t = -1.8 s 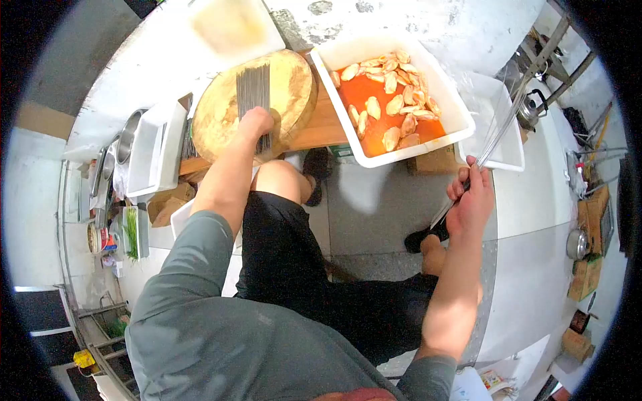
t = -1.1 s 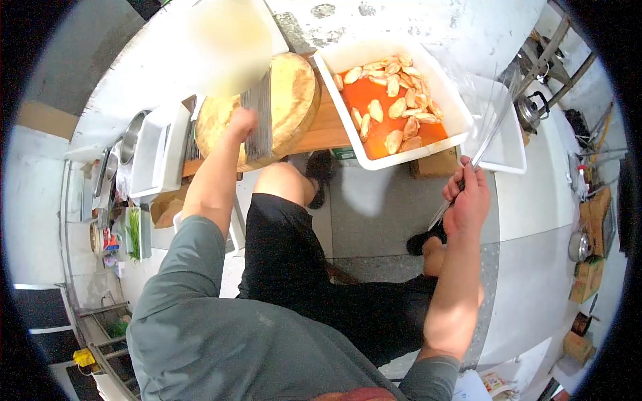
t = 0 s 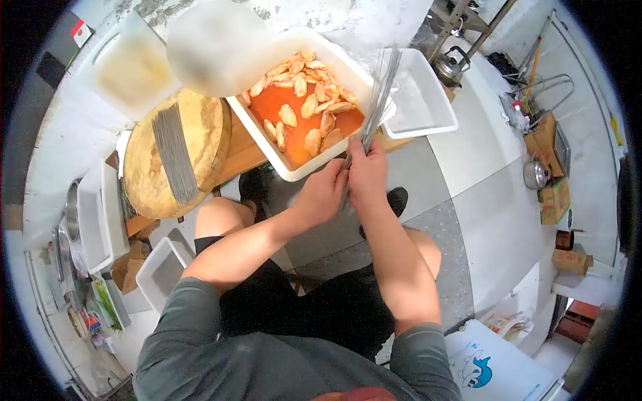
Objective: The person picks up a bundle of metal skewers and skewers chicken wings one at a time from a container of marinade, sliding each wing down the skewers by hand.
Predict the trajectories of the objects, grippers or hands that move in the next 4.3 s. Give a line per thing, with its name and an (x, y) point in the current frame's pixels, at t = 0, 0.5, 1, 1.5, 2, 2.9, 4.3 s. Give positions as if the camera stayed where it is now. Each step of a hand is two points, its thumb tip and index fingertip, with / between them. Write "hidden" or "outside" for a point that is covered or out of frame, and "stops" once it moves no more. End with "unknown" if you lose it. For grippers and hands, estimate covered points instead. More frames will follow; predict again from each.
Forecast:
large bundle of metal skewers: (370, 125) (383, 122) (384, 129) (383, 133) (381, 134) (419, 126) (351, 147)
left hand: (345, 172)/(344, 169) (340, 180)/(341, 168) (343, 174)/(342, 171) (328, 158)/(336, 159) (334, 158)/(345, 170) (366, 229)/(359, 221) (331, 122)/(338, 139)
right hand: (354, 137)/(350, 140) (373, 124)/(365, 128) (379, 121)/(373, 124) (369, 132)/(361, 133) (367, 139)/(360, 138) (409, 138)/(403, 139) (356, 170)/(350, 180)

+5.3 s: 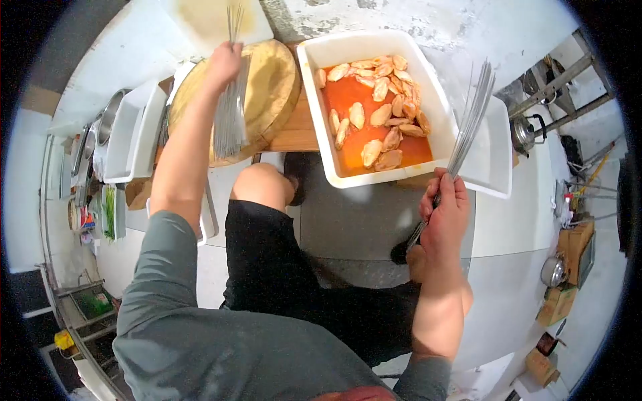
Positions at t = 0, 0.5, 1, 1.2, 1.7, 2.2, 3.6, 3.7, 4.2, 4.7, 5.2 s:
large bundle of metal skewers: (458, 155) (461, 148) (482, 166) (492, 172) (503, 181) (542, 194) (533, 214) (533, 205) (532, 205) (525, 189) (523, 184)
few loose metal skewers: (232, 75) (254, 89) (259, 92) stops
left hand: (239, 45)/(234, 48) (270, 68)/(260, 62) (344, 132)/(340, 123) (349, 134)/(346, 123) (354, 103)/(339, 100) (319, 167)/(346, 124) (446, 183)/(421, 152) (445, 178)/(419, 148) (423, 143)/(405, 126) (365, 104)/(357, 99) (398, 113)/(397, 107)
right hand: (447, 174)/(437, 172) (454, 161)/(443, 157) (474, 169)/(467, 164) (482, 178)/(474, 173) (495, 186)/(488, 181) (535, 193)/(530, 186) (531, 211)/(526, 205) (531, 204)/(525, 197) (528, 205)/(522, 197) (519, 192)/(512, 183) (516, 189)/(509, 180)

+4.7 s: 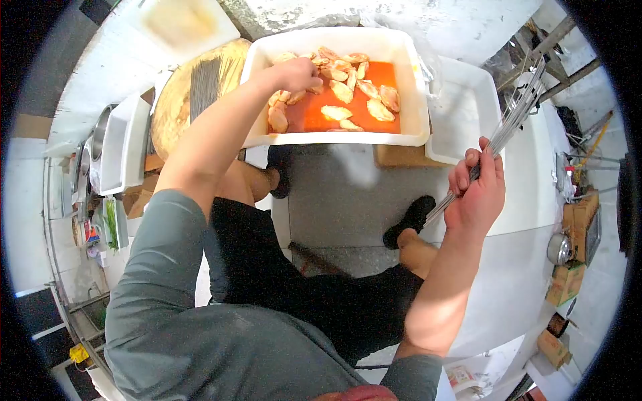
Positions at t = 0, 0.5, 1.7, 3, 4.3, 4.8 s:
large bundle of metal skewers: (497, 143) (493, 138) (432, 125) (351, 132) (355, 127) (354, 127)
marinated chicken wing: hidden hidden (343, 62) (288, 56) (280, 47) (283, 48)
left hand: (317, 84)/(311, 81) (356, 89)/(356, 83) (334, 59)/(334, 64) (284, 54)/(290, 51) (278, 43)/(285, 39) (282, 46)/(289, 42)
right hand: (489, 147)/(479, 138) (484, 145)/(475, 135) (426, 137)/(417, 132) (345, 159)/(344, 161) (351, 159)/(351, 162) (350, 159)/(350, 162)

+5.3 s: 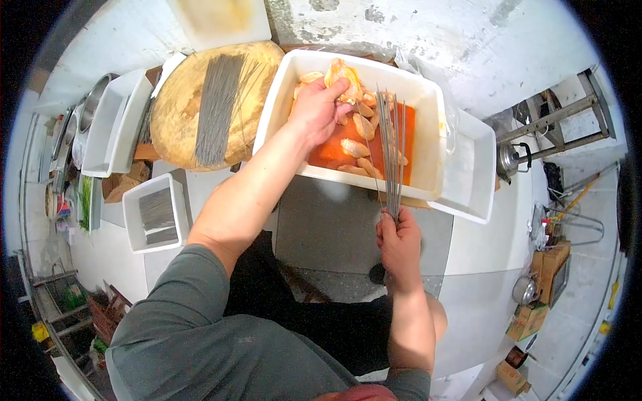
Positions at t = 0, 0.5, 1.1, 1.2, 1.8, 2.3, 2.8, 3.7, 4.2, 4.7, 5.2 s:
large bundle of metal skewers: (393, 186) (394, 187) (390, 185) (391, 179) (396, 166) (396, 163) (393, 164) (385, 170) (391, 171) (398, 181) (397, 185)
marinated chicken wing: (344, 81) (348, 84) (353, 90) (363, 101) (370, 112) (378, 118) (375, 114) (357, 96) (359, 93) (340, 79) (345, 82)
single thin metal skewer: (372, 164) (373, 165) (371, 166) (375, 165) (379, 155) (379, 158) (375, 157) (368, 155) (364, 154) (355, 147) (354, 147)
left hand: (344, 81)/(351, 78) (350, 83)/(356, 81) (356, 92)/(360, 87) (364, 103)/(369, 97) (372, 112)/(379, 112) (374, 118)/(378, 118) (375, 114)/(380, 111) (361, 97)/(369, 95) (360, 96)/(363, 92) (338, 75)/(343, 72) (342, 77)/(350, 76)
right hand: (383, 214)/(382, 217) (385, 214)/(383, 218) (376, 207)/(373, 212) (377, 201)/(375, 206) (380, 186)/(378, 191) (382, 186)/(379, 187) (381, 186)/(374, 188) (378, 195)/(375, 198) (380, 193)/(377, 196) (384, 205)/(381, 206) (384, 210)/(382, 211)

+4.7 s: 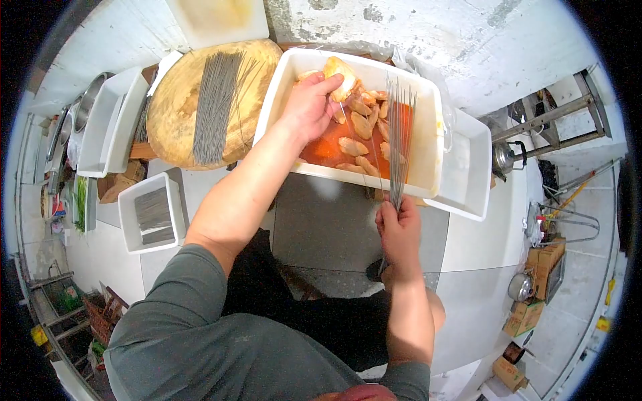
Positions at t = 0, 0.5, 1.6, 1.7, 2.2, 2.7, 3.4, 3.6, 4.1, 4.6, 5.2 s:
large bundle of metal skewers: (397, 178) (397, 182) (388, 175) (387, 174) (387, 163) (388, 162) (390, 151) (388, 153) (378, 157) (410, 167) (436, 158)
marinated chicken wing: (340, 77) (344, 80) (349, 88) (350, 89) (353, 96) (355, 93) (362, 107) (358, 102) (347, 94) (368, 105) (412, 119)
single thin metal skewer: (355, 145) (353, 145) (355, 148) (354, 148) (356, 149) (355, 148) (357, 158) (354, 154) (343, 142) (381, 151) (417, 159)
single thin metal skewer: (375, 163) (375, 164) (369, 161) (369, 161) (367, 155) (368, 152) (372, 144) (370, 145) (360, 143) (390, 152) (423, 159)
left hand: (338, 74)/(343, 71) (342, 75)/(350, 75) (348, 80)/(357, 81) (348, 81)/(357, 82) (355, 88)/(364, 87) (354, 87)/(363, 85) (364, 99)/(370, 103) (356, 95)/(362, 99) (344, 82)/(352, 86) (357, 94)/(363, 99) (355, 92)/(361, 100)
right hand: (383, 202)/(381, 203) (384, 207)/(382, 208) (376, 196)/(374, 202) (373, 196)/(373, 200) (372, 186)/(371, 189) (375, 185)/(372, 193) (377, 167)/(372, 176) (376, 171)/(371, 178) (372, 180)/(370, 186) (402, 184)/(397, 185) (427, 161)/(422, 165)

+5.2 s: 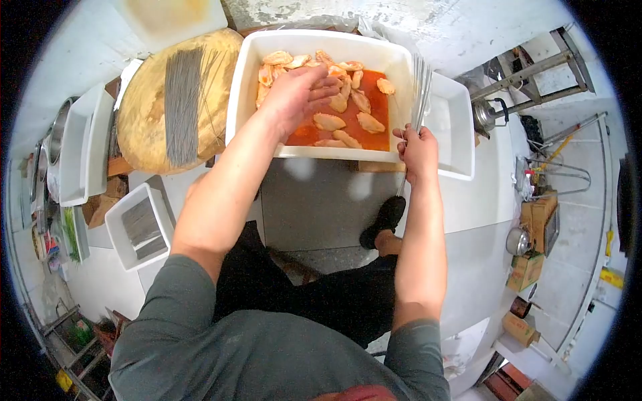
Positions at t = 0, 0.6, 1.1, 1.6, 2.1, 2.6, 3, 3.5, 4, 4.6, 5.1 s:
large bundle of metal skewers: (416, 122) (436, 116) (472, 149) (485, 161) (472, 156) (390, 154) (374, 150) stops
marinated chicken wing: (370, 122) (370, 122) (370, 122) (376, 126) (347, 95) (300, 78) (312, 69) (312, 69) (302, 56) (303, 56) (314, 61)
left hand: (323, 66)/(330, 72) (320, 66)/(330, 71) (339, 103)/(335, 103) (371, 124)/(375, 120) (348, 101)/(341, 97) (302, 71)/(305, 72) (312, 58)/(319, 59) (317, 66)/(321, 61) (301, 49)/(308, 47) (305, 49)/(312, 47) (316, 57)/(323, 58)
right hand: (408, 126)/(403, 131) (427, 123)/(422, 127) (462, 154)/(456, 160) (478, 163)/(469, 170) (465, 164)/(455, 173) (384, 173)/(380, 176) (367, 172)/(363, 173) (361, 170)/(360, 173) (367, 172)/(366, 168) (365, 175)/(363, 174) (364, 173)/(363, 174)

